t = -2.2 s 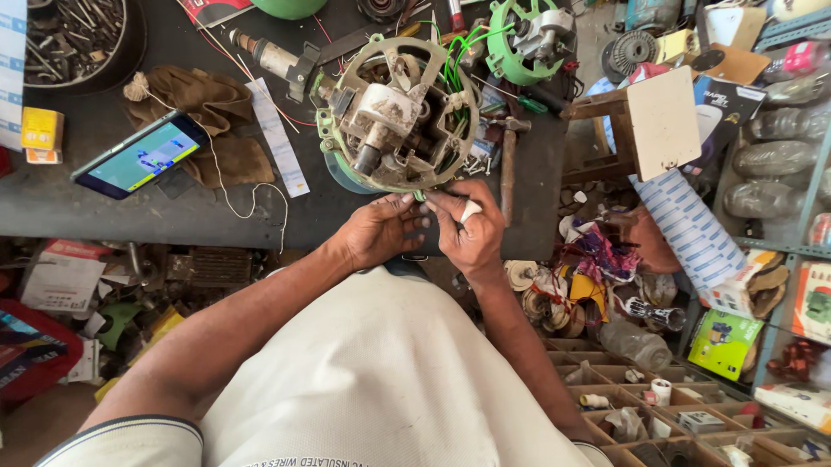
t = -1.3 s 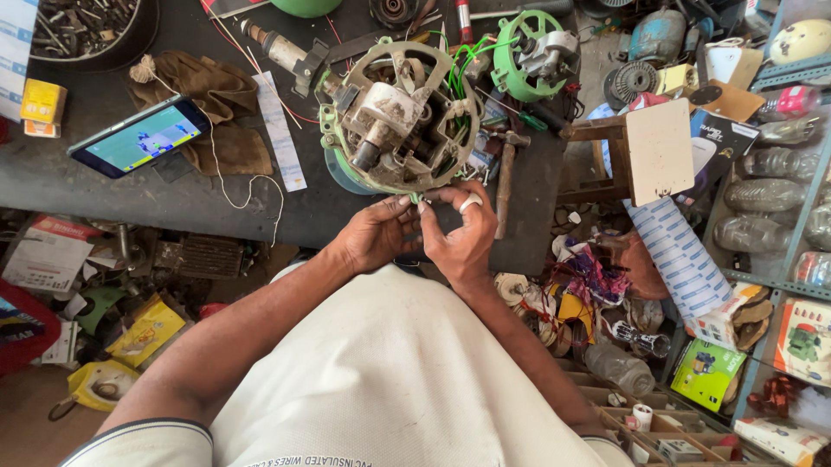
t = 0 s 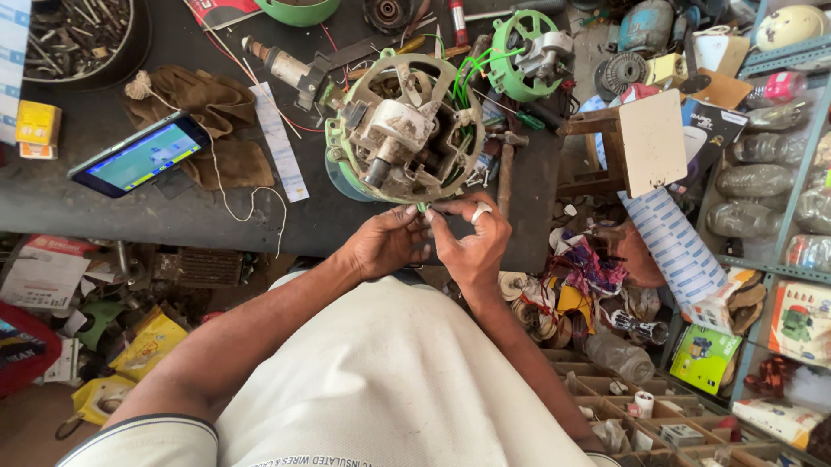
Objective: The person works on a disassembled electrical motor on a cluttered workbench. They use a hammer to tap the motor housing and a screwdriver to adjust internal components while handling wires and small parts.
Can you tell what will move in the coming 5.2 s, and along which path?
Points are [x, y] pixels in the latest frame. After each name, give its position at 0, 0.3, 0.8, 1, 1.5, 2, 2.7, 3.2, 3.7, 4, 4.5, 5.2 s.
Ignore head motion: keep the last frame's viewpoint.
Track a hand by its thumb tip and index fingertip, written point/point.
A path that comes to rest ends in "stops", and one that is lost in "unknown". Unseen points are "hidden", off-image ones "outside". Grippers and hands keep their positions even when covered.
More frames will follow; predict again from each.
green and grey electric motor with gearbox and green wires: [405, 128] [400, 128] [406, 123] [400, 129] [402, 139] [397, 147] [409, 133] [390, 132] [389, 139] [394, 142] [412, 138] [422, 126]
left hand: [408, 206]/[419, 212] [413, 206]/[422, 212] [410, 202]/[428, 200] [405, 201]/[425, 198] [406, 212]/[425, 207] [406, 219]/[431, 204] [409, 207]/[425, 189] [395, 207]/[418, 187] [395, 214]/[418, 198] [397, 217]/[422, 199] [440, 242]/[437, 228] [464, 218]/[475, 204]
right hand: [434, 211]/[440, 206] [433, 208]/[442, 201] [434, 209]/[440, 201] [429, 210]/[434, 203] [436, 223]/[442, 216] [437, 233]/[438, 225] [432, 211]/[436, 205] [421, 215]/[424, 209] [429, 224]/[432, 217] [429, 226]/[433, 220] [446, 218]/[437, 219] [435, 217]/[416, 209]

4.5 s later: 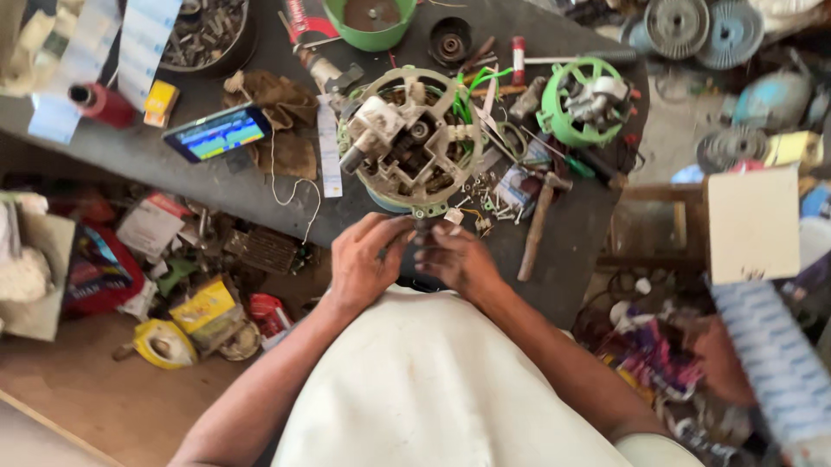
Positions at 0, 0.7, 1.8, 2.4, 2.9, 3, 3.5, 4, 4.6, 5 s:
green and grey electric motor with gearbox and green wires: [410, 140] [428, 128] [419, 133] [417, 135] [411, 127] [412, 126] [410, 129] stops
left hand: [408, 237]/[408, 223] [427, 215]/[440, 204] [418, 220]/[429, 214] [415, 224]/[419, 221] [408, 223]/[407, 220] [407, 223]/[407, 220] [412, 220]/[413, 218] [414, 220]/[411, 218] [416, 220]/[414, 217] [411, 225]/[410, 222]
right hand: [438, 227]/[431, 227] [431, 225]/[416, 214] [415, 228]/[404, 212] [417, 228]/[399, 214] [415, 221]/[404, 213] [414, 218]/[405, 215] [410, 216]/[406, 223] [404, 218]/[406, 229] stops

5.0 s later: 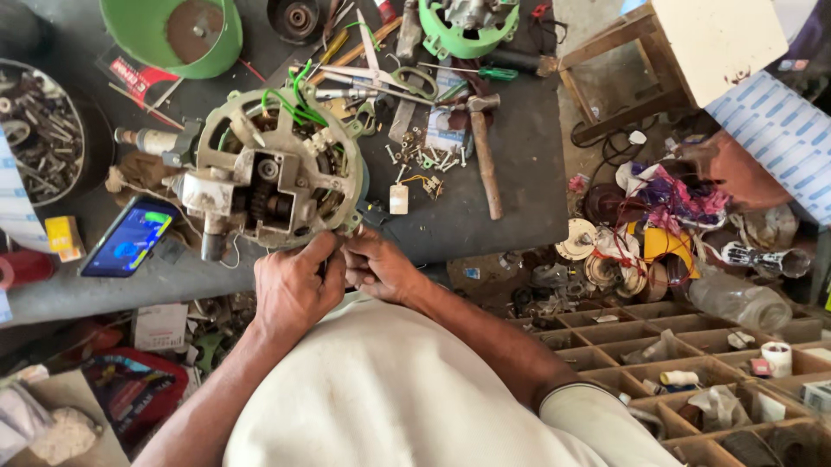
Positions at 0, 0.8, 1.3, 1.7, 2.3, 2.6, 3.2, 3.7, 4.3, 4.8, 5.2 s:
green and grey electric motor with gearbox and green wires: [279, 169] [283, 172] [283, 198] [293, 196] [279, 163] [267, 152] [271, 155] [272, 166] [298, 190] [298, 184] [296, 183]
hammer with wooden handle: [484, 156] [484, 156] [484, 156] [484, 156] [484, 156] [484, 156] [484, 156] [493, 149] [504, 139] [439, 178] [437, 189]
left hand: [336, 254]/[333, 252] [321, 259]/[273, 247] [335, 244]/[244, 252] [318, 267]/[233, 231] [243, 227]/[201, 138] [234, 217]/[178, 123] [228, 223]/[166, 191] [345, 214]/[310, 197] [352, 220]/[340, 219] stops
right hand: [345, 236]/[349, 245] [409, 195]/[405, 162] [379, 117]/[362, 110] [369, 166]/[351, 128] [343, 195]/[317, 152] [318, 149]/[311, 147] [312, 167]/[311, 158] [357, 180]/[347, 166] [489, 138]/[494, 103] [460, 201]/[430, 159] [456, 207]/[425, 175]

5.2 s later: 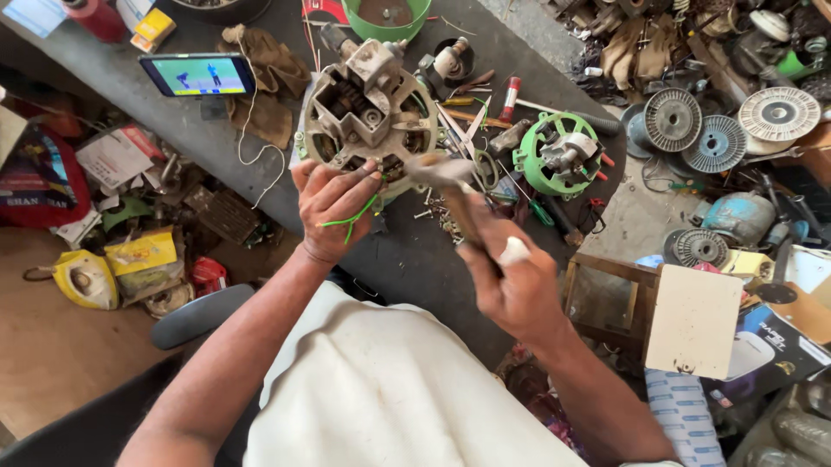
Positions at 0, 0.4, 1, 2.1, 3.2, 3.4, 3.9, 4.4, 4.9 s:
green and grey electric motor with gearbox and green wires: [367, 126] [370, 122] [367, 136] [428, 101] [400, 147] [393, 157] [418, 158] [448, 147] [428, 146]
hammer with wooden handle: [465, 221] [478, 240] [467, 181] hidden [502, 139] [481, 147] [488, 148] [532, 265] [457, 303]
left hand: [374, 189]/[379, 174] [374, 208]/[365, 173] [355, 208]/[297, 133] [341, 154]/[323, 6] [364, 183]/[333, 88] [362, 184]/[333, 112] [425, 220]/[372, 96] [451, 215]/[434, 102] [432, 215]/[428, 111]
right hand: [462, 247]/[474, 199] [466, 247]/[475, 210] [461, 160]/[482, 129] [494, 143]/[475, 121] [494, 114]/[497, 85] [465, 128]/[475, 102] [470, 126]/[471, 102] [563, 256]/[536, 246] [472, 296]/[487, 287]

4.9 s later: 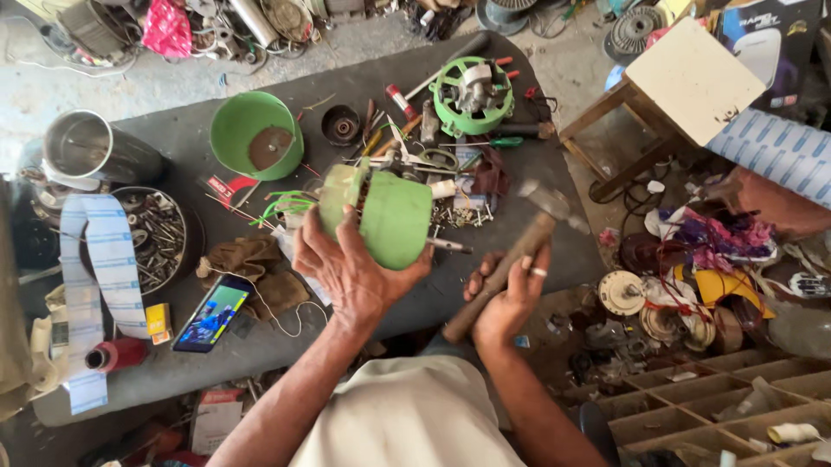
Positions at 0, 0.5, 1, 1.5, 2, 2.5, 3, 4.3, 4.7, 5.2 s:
green and grey electric motor with gearbox and green wires: [370, 215] [359, 219] [358, 212] [359, 203] [360, 195] [360, 200] [361, 215] [337, 214] [322, 185] [328, 237]
hammer with wooden handle: [506, 266] [483, 276] [486, 268] [454, 291] [436, 289] [433, 291] [459, 275] [418, 173] [408, 168] [432, 156]
left hand: [422, 243]/[345, 202] [416, 251]/[340, 208] [413, 247]/[337, 204] [377, 205]/[343, 190] [358, 187]/[339, 180] [359, 193]/[340, 182] [358, 211]/[341, 197] [386, 233]/[353, 220] [375, 235]/[366, 224] [395, 297]/[392, 280]
right hand: [505, 252]/[509, 235] [488, 263]/[493, 241] [477, 253]/[481, 229] [468, 275]/[467, 246] [454, 273]/[456, 242] [445, 278]/[454, 246] [464, 259]/[469, 226] [396, 173]/[383, 148] [400, 171]/[383, 132] [431, 184]/[417, 147]

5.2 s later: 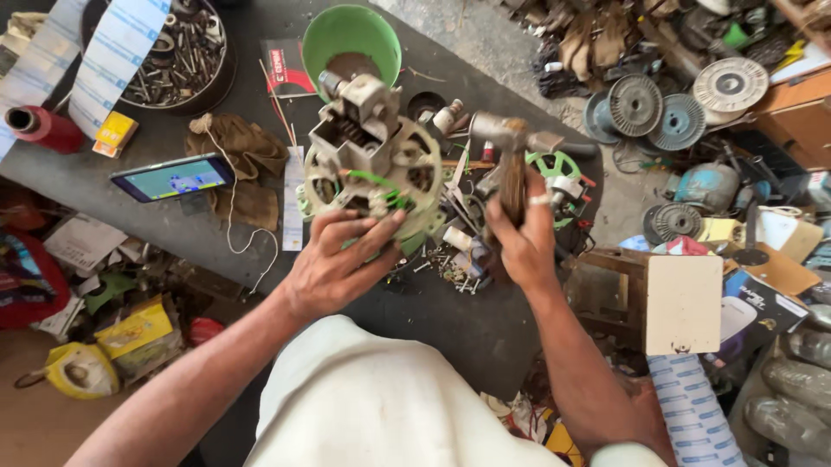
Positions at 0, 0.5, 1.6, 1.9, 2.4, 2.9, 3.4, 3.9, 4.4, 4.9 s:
green and grey electric motor with gearbox and green wires: [373, 169] [373, 155] [378, 186] [380, 185] [384, 178] [382, 177] [379, 181] [379, 181] [375, 169] [391, 170]
hammer with wooden handle: [510, 188] [514, 263] [484, 261] [553, 305] [482, 274] [487, 278] [522, 288] [518, 292] stops
left hand: [376, 271]/[389, 257] [382, 262]/[388, 259] [387, 280]/[384, 286] [387, 275]/[385, 283] [389, 269]/[381, 280] [386, 269]/[381, 278] [385, 267]/[337, 235] [371, 261]/[357, 246] [367, 243]/[385, 252] [377, 245]/[392, 250]
right hand: [487, 208]/[505, 169] [506, 284]/[518, 232] [483, 282]/[474, 242] [505, 295]/[507, 267] [485, 297]/[483, 261] [490, 289]/[502, 253] [511, 301]/[530, 283] [453, 229]/[446, 221] [511, 251]/[508, 247] [455, 257]/[467, 247]

